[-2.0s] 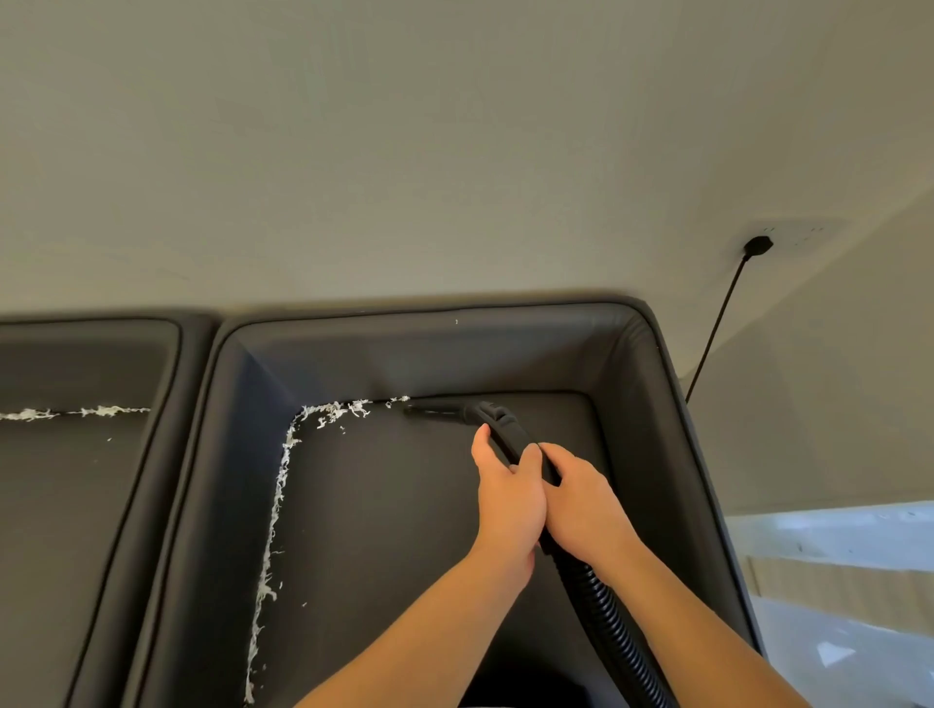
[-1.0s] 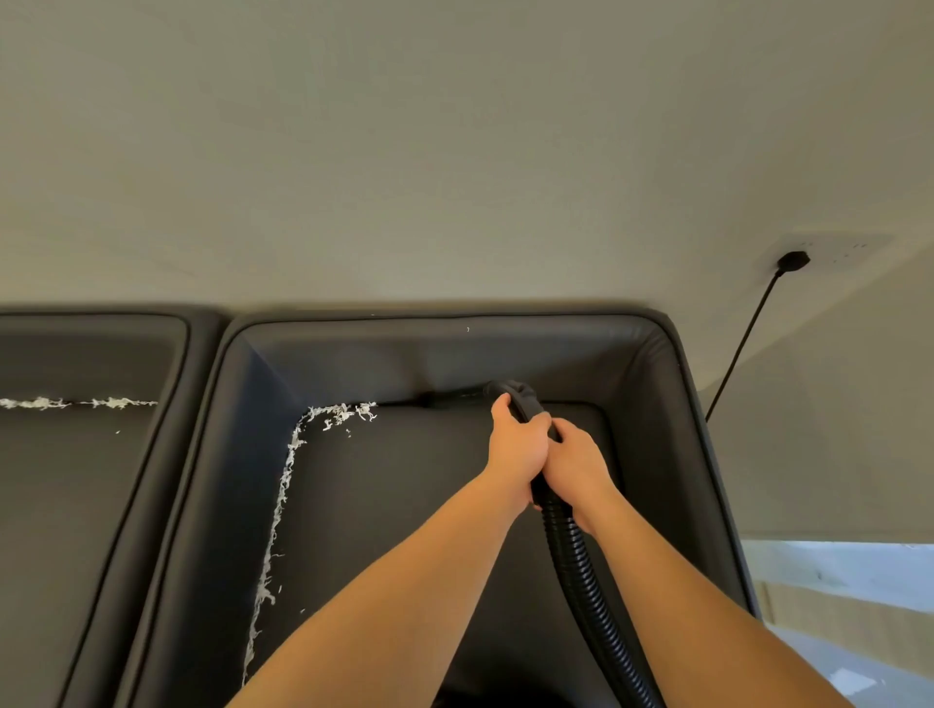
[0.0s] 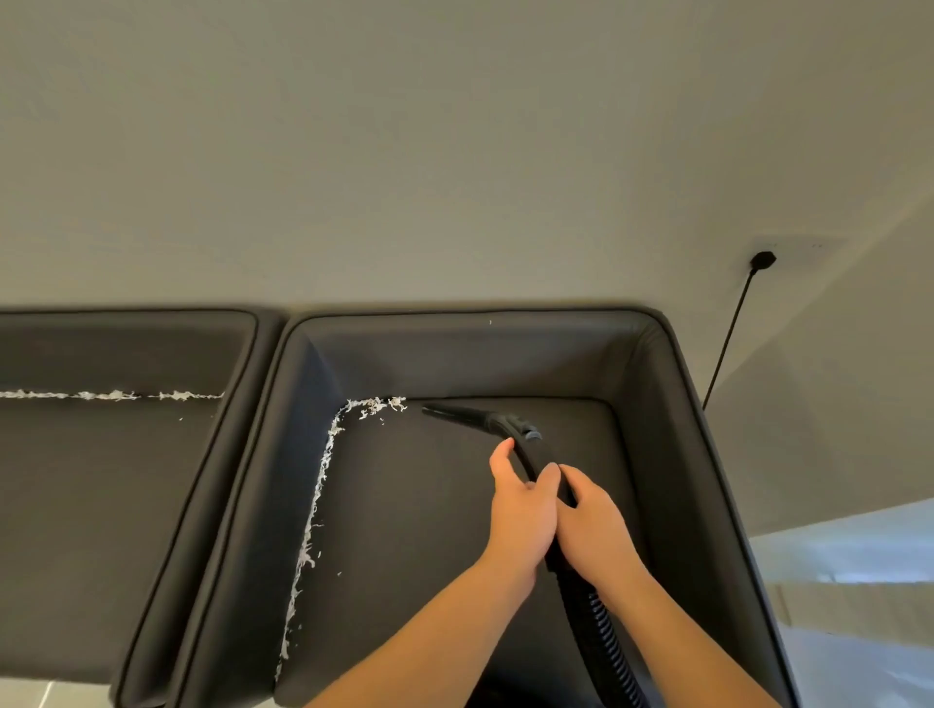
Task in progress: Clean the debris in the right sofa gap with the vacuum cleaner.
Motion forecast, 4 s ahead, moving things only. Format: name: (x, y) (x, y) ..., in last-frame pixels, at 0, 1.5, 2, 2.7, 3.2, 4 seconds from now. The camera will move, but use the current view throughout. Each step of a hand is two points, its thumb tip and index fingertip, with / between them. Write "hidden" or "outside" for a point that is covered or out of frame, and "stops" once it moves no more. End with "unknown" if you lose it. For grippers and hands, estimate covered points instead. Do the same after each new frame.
black vacuum hose handle with crevice nozzle: (531, 447) (331, 458) (404, 407) (417, 338) (411, 398) (385, 347)
left hand: (555, 469)/(516, 436) (335, 477)/(326, 452) (415, 426)/(400, 406) (431, 350)/(424, 348) (423, 417)/(411, 398) (397, 357)/(385, 352)
right hand: (540, 486)/(535, 480) (328, 491)/(347, 469) (412, 442)/(416, 436) (422, 367)/(418, 371) (406, 437)/(400, 427) (389, 371)/(387, 376)

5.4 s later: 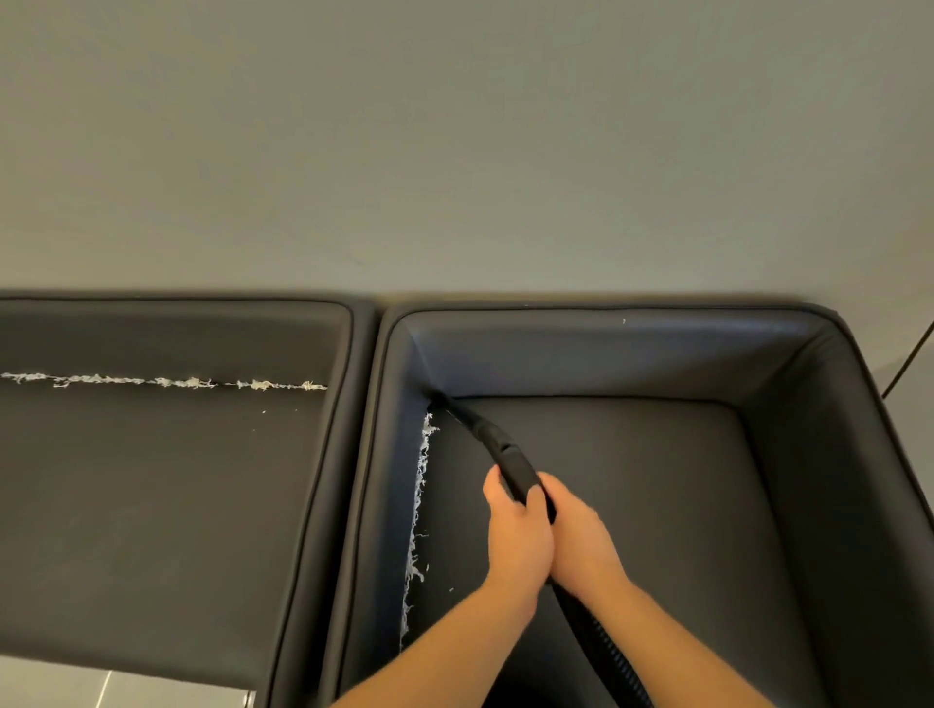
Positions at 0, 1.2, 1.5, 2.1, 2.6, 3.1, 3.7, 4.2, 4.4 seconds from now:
black vacuum hose handle with crevice nozzle: (512, 463) (513, 451) (512, 495) (525, 522) (528, 560) (475, 632) outside outside (590, 665)
left hand: (536, 489)/(502, 462) (536, 470)/(500, 445) (542, 521)/(495, 490) (556, 547)/(503, 513) (563, 586)/(550, 570) (512, 664)/(504, 651) outside outside (612, 698)/(592, 681)
right hand: (519, 514)/(515, 489) (524, 488)/(517, 491) (533, 538)/(521, 521) (546, 564)/(538, 558) (546, 608)/(537, 595) (479, 692)/(489, 642) outside outside outside

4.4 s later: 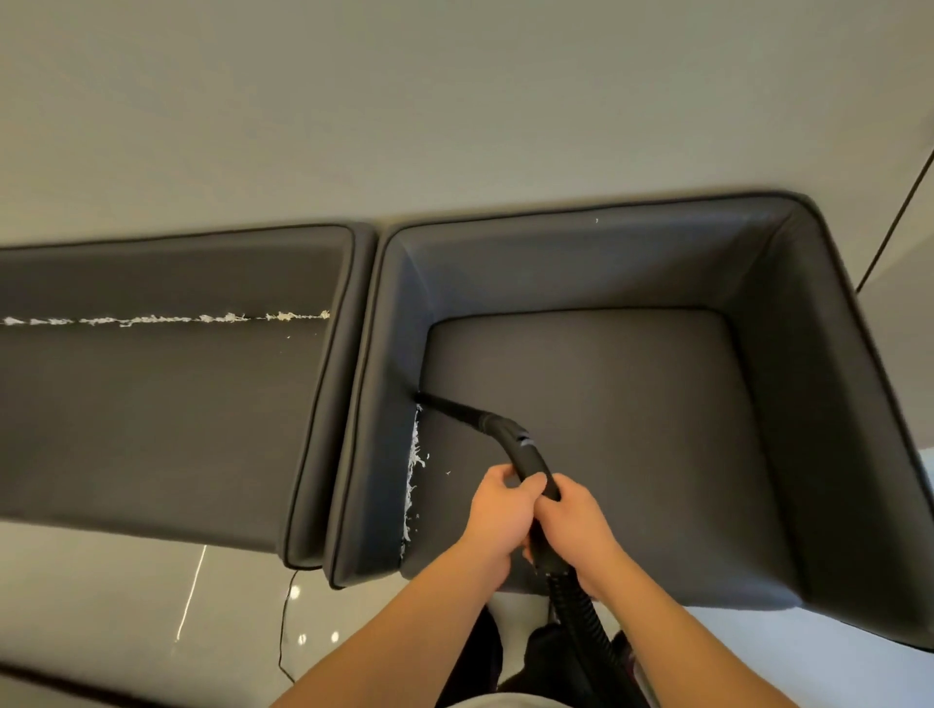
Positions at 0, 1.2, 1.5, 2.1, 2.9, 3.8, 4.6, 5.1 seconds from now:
black vacuum hose handle with crevice nozzle: (524, 453) (532, 470) (522, 489) (480, 516) (531, 477) (547, 507) (527, 543) (529, 563)
left hand: (539, 473)/(529, 470) (555, 487)/(560, 504) (546, 505)/(550, 527) (525, 523)/(516, 546) (556, 493)/(561, 502) (563, 519)/(559, 521) (562, 543)/(548, 558) (566, 561)/(551, 579)
right hand: (529, 497)/(518, 494) (543, 509)/(548, 516) (537, 532)/(538, 539) (506, 577)/(511, 542) (553, 528)/(544, 532) (559, 575)/(557, 571) (566, 610)/(559, 615) (577, 627)/(573, 638)

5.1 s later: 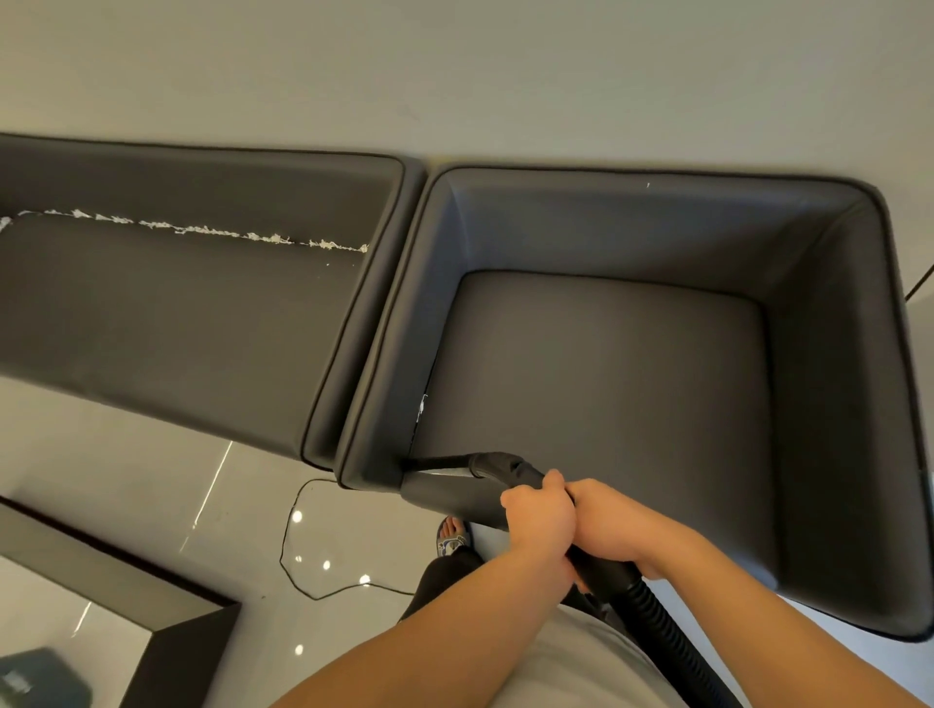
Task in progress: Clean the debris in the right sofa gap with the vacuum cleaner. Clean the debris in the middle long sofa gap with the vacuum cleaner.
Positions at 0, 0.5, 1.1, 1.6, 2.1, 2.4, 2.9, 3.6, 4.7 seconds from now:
black vacuum hose handle with crevice nozzle: (521, 474) (537, 442) (466, 456) (508, 487) (499, 519) (445, 482) (45, 643) (111, 412) outside
left hand: (555, 480)/(539, 496) (571, 450)/(550, 464) (485, 447)/(497, 456) (538, 491)/(540, 514) (531, 528)/(522, 538) (467, 502)/(465, 508) (53, 663)/(92, 653) (115, 435)/(133, 428) outside/(34, 381)
right hand: (555, 528)/(549, 538) (564, 502)/(555, 506) (499, 480)/(501, 483) (547, 538)/(546, 549) (520, 575)/(515, 577) (449, 549)/(443, 542) (83, 707)/(62, 702) (96, 456)/(108, 458) outside

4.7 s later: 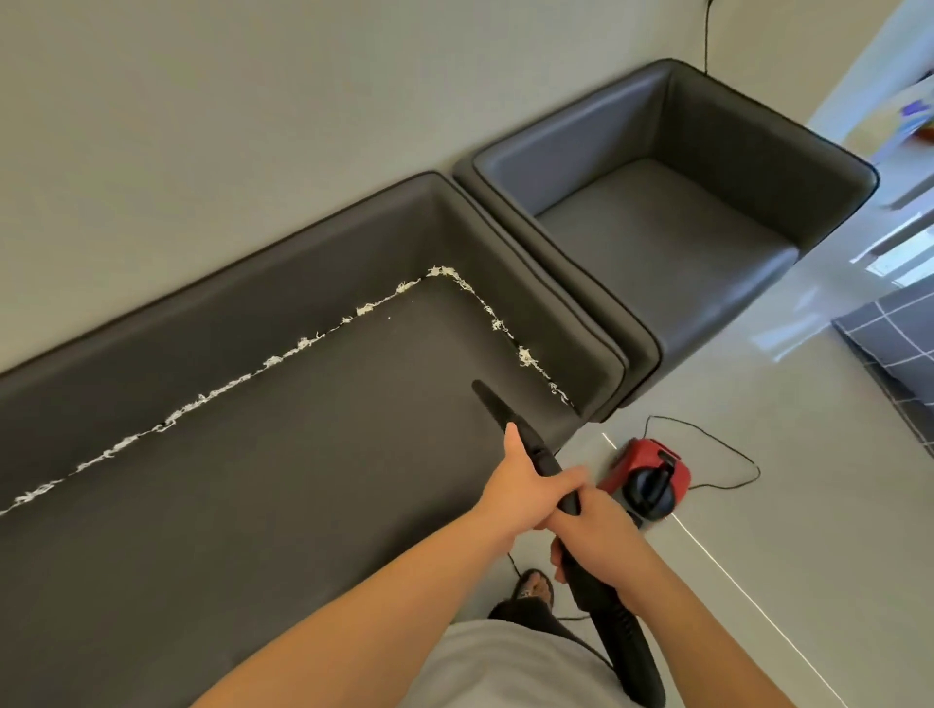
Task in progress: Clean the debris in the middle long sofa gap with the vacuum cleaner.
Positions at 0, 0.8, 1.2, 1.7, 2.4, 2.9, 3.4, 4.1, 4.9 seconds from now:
black vacuum hose handle with crevice nozzle: (539, 454) (622, 454) (621, 440) (582, 415) (525, 375) (514, 363) (497, 357) (594, 350) (541, 308)
left hand: (584, 461)/(508, 417) (654, 468)/(610, 445) (649, 450)/(604, 421) (606, 421)/(569, 403) (544, 376)/(524, 370) (520, 377)/(507, 363) (509, 360)/(495, 353) (606, 355)/(582, 350) (557, 311)/(534, 310)
right hand: (533, 508)/(540, 513) (635, 495)/(640, 492) (640, 485)/(644, 480) (592, 460)/(595, 457) (540, 420)/(539, 422) (524, 409)/(526, 403) (508, 398)/(516, 397) (596, 377)/(609, 389) (557, 336)/(564, 339)

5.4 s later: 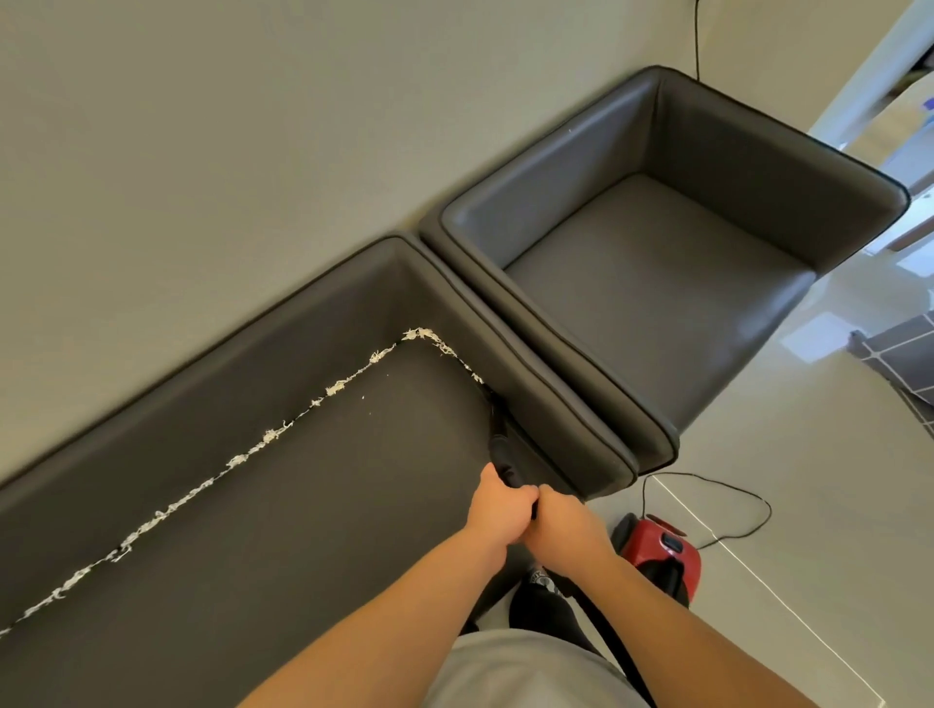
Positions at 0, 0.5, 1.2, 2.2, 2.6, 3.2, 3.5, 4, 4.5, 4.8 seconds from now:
black vacuum hose handle with crevice nozzle: (508, 464) (498, 446) (515, 441) (484, 368) (482, 395) (448, 363) (474, 357) (459, 328) (434, 328) (453, 246)
left hand: (535, 485)/(506, 463) (517, 464)/(492, 446) (531, 457)/(499, 439) (497, 377)/(493, 376) (502, 400)/(482, 398) (465, 369)/(442, 364) (496, 352)/(463, 352) (472, 338)/(448, 336) (448, 330)/(438, 328) (466, 258)/(473, 256)
right hand: (518, 517)/(528, 506) (514, 495)/(523, 488) (523, 481)/(538, 480) (489, 417)/(494, 409) (496, 431)/(503, 423) (464, 394)/(473, 388) (484, 389)/(494, 389) (470, 364)/(480, 359) (442, 359)/(453, 363) (449, 261)/(458, 286)

